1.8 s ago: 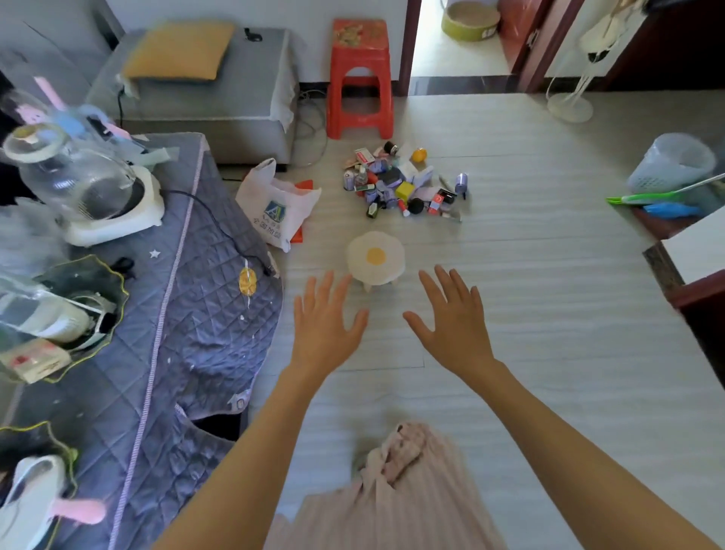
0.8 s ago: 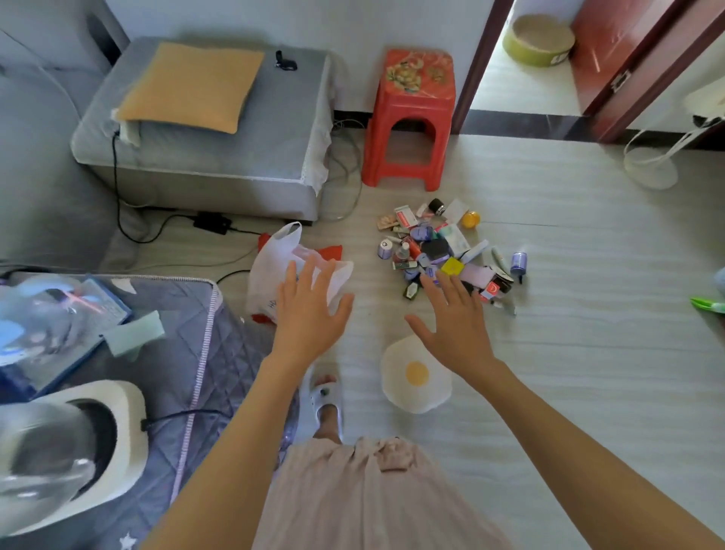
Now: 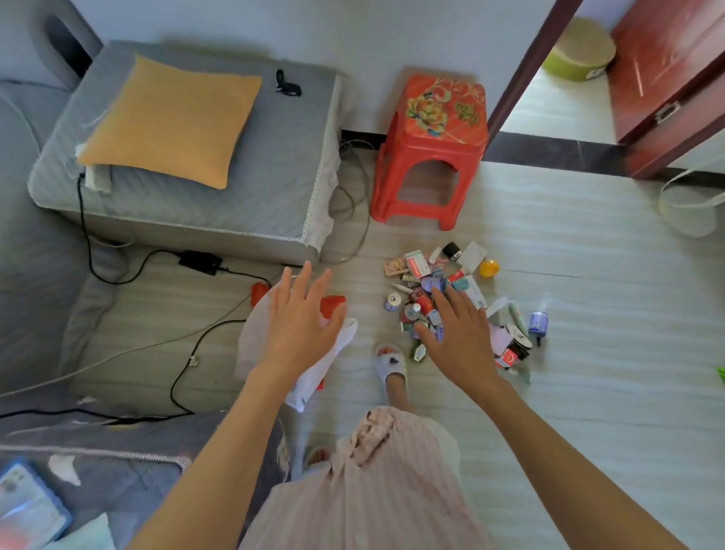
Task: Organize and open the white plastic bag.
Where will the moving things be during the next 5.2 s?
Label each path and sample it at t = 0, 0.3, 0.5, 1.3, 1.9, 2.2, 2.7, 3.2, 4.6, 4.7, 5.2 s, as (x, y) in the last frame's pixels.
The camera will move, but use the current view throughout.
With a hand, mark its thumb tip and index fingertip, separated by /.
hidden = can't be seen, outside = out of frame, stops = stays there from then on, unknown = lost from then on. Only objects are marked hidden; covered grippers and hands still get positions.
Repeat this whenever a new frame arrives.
white printed plastic bag: (272, 340) (272, 340) (272, 340) (272, 340) (272, 340) (272, 340) (272, 340) (287, 343) (382, 299) (386, 296) (384, 303)
left hand: (341, 301)/(326, 266) (376, 237)/(353, 217) (359, 235)/(336, 220) (432, 273)/(419, 260) (411, 281)/(415, 259) (394, 289)/(395, 268) (362, 326)/(353, 304) (334, 368)/(331, 348) (398, 259)/(395, 267) (405, 260)/(402, 269) (390, 277)/(395, 272)
right hand: (417, 323)/(434, 287) (432, 242)/(440, 219) (412, 234)/(416, 214) (449, 272)/(449, 252) (426, 289)/(431, 268) (415, 297)/(417, 275) (393, 317)/(388, 295) (348, 317)/(349, 308) (436, 255)/(445, 252) (434, 255)/(442, 256) (429, 289)/(424, 282)

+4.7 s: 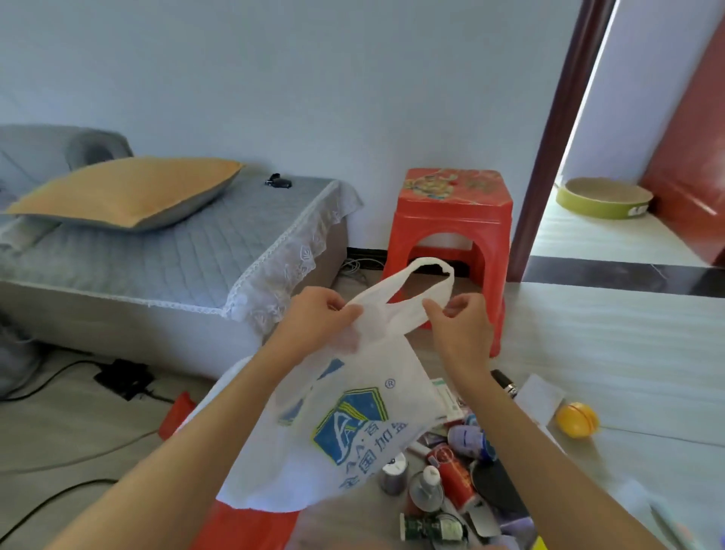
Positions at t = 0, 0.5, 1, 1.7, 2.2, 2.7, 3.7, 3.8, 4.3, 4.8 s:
white printed plastic bag: (334, 403) (323, 426) (340, 431) (331, 436) (356, 463) (368, 485) (336, 468) (335, 473) (377, 463) (337, 462)
left hand: (360, 301)/(353, 319) (309, 313)/(325, 305) (259, 307)/(261, 305) (321, 311)/(316, 322) (295, 373)/(308, 385) (379, 424)/(390, 391) (254, 363)/(264, 352) (251, 369)/(256, 363) (333, 366)/(345, 372) (303, 388)/(318, 400)
right hand: (425, 296)/(445, 301) (405, 346)/(398, 338) (431, 333)/(405, 338) (384, 369)/(394, 376) (435, 387)/(433, 396) (401, 358)/(394, 367) (402, 396)/(408, 407) (407, 396)/(410, 407) (403, 405)/(399, 397) (435, 357)/(423, 360)

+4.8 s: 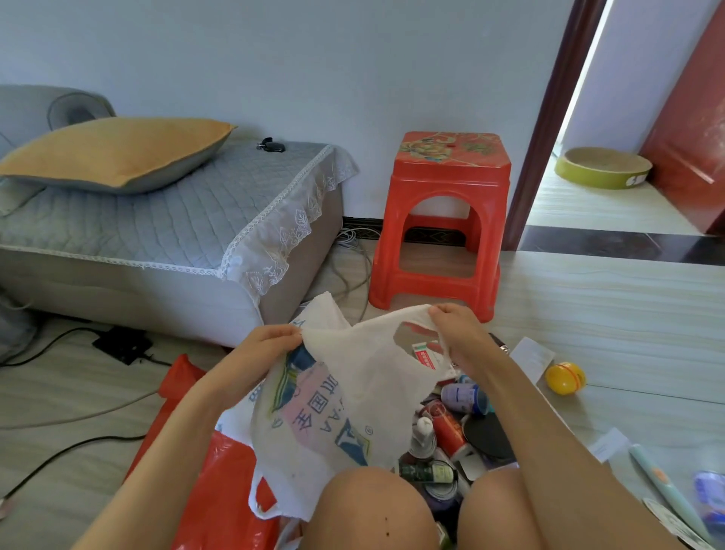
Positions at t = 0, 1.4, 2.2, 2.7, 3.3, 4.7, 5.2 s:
white printed plastic bag: (334, 403) (338, 400) (336, 400) (318, 399) (318, 344) (326, 349) (328, 349)
left hand: (301, 336)/(315, 348) (296, 304)/(295, 312) (300, 373)/(291, 333) (281, 345)/(283, 342) (273, 336)/(268, 331) (307, 401)/(312, 412) (281, 440)/(300, 425)
right hand: (430, 309)/(418, 312) (380, 304)/(386, 296) (381, 333)/(379, 340) (347, 345)/(352, 331) (360, 283)/(362, 293) (382, 337)/(380, 344) (394, 318)/(389, 329)

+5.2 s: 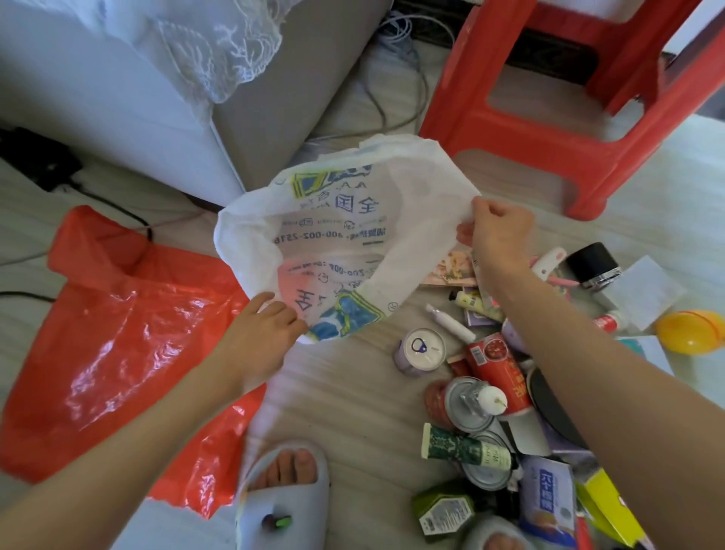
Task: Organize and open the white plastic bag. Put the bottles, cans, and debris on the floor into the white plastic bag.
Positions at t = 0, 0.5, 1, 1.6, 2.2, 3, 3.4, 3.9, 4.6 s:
white printed plastic bag: (346, 238) (338, 216) (340, 252) (339, 242) (364, 283) stops
purple can with pull tab: (420, 352) (420, 352) (420, 352) (420, 352) (419, 364) (418, 378) (420, 384) (346, 314) (353, 317)
small clear bottle with white cap: (485, 400) (485, 400) (485, 400) (485, 400) (484, 399) (482, 401) (489, 392) (433, 306) (389, 315)
left hand: (257, 362)/(287, 344) (298, 332)/(316, 322) (312, 341)/(302, 332) (322, 353)/(335, 308) (420, 367)/(428, 349) (387, 421)/(424, 372) (416, 397)/(429, 350) (352, 333)/(348, 292) (328, 336)/(361, 316)
right hand: (477, 201)/(460, 219) (408, 341)/(390, 294) (444, 324)/(444, 314) (432, 296)/(427, 279) (473, 412)/(475, 367) (470, 416)/(479, 375) (470, 403)/(486, 382) (411, 298)/(423, 306) (392, 317)/(391, 326)

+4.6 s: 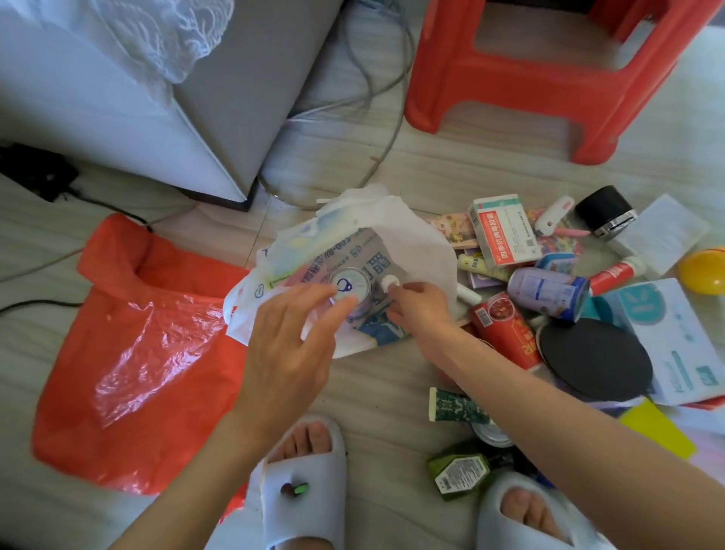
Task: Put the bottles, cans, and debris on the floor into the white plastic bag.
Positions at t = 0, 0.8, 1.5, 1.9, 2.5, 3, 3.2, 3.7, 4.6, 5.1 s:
white printed plastic bag: (346, 266) (356, 232) (351, 234) (354, 245) stops
small clear bottle with white cap: (389, 286) (377, 271) stops
dark green cream tube: (458, 407) (458, 407) (458, 407) (458, 407) (469, 412) (329, 239) (314, 245) (348, 262) stops
red can with silver end: (465, 365) (465, 365) (465, 365) (465, 365) (471, 364) (446, 306) (412, 254) (403, 250) stops
left hand: (315, 310)/(344, 286) (287, 131)/(283, 115) (286, 145)/(284, 149) (337, 231)/(339, 186) (442, 412)/(441, 411) (314, 252)/(307, 252) (308, 245)/(298, 252) (310, 259)/(307, 255) (446, 420)/(456, 375) (462, 470)/(494, 404)
right hand: (389, 286)/(390, 296) (422, 124)/(418, 128) (443, 218)/(438, 239) (463, 279)/(465, 274) (459, 388)/(460, 321) (440, 312)/(464, 259) (405, 269)/(428, 214) (389, 256)/(410, 208) (537, 370)/(533, 353) (510, 422)/(523, 412)

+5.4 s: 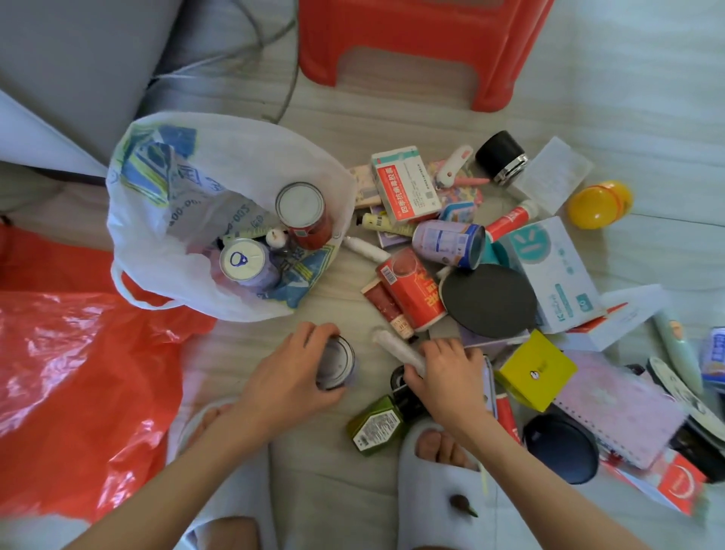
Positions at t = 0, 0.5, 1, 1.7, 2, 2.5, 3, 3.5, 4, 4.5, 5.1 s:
white printed plastic bag: (227, 215) (227, 215) (227, 215) (227, 215) (227, 215) (227, 215) (227, 215) (227, 215) (226, 228) (222, 231) (236, 225)
purple can with plain silver end: (333, 363) (172, 219) (195, 199) (203, 213) stops
slim translucent white case: (399, 349) (298, 257) (295, 250) (282, 274) stops
reddish-brown cream tube: (387, 308) (387, 308) (387, 308) (387, 308) (387, 308) (391, 311) (368, 327) (214, 235) (218, 208) (222, 183) (222, 183)
red canister with barcode: (411, 289) (411, 289) (411, 289) (411, 289) (405, 280) (408, 278) (400, 286) (340, 225) (245, 164) (251, 163) (243, 174)
left hand: (352, 383)/(343, 326) (204, 240)/(160, 184) (215, 219)/(182, 170) (326, 342)/(335, 312) (365, 359)/(384, 334) (374, 340)/(387, 328) (344, 358)/(358, 319) (206, 241)/(191, 221) (176, 157)/(163, 126) (155, 178)/(148, 162) (170, 206)/(153, 168)
right hand: (407, 372)/(423, 366) (309, 250)/(315, 261) (286, 248)/(299, 251) (395, 300)/(399, 284) (405, 308)/(428, 269) (405, 299)/(426, 268) (395, 307)/(416, 273) (329, 242)/(351, 198) (245, 189)/(255, 135) (244, 165)/(262, 123) (263, 172)/(265, 128)

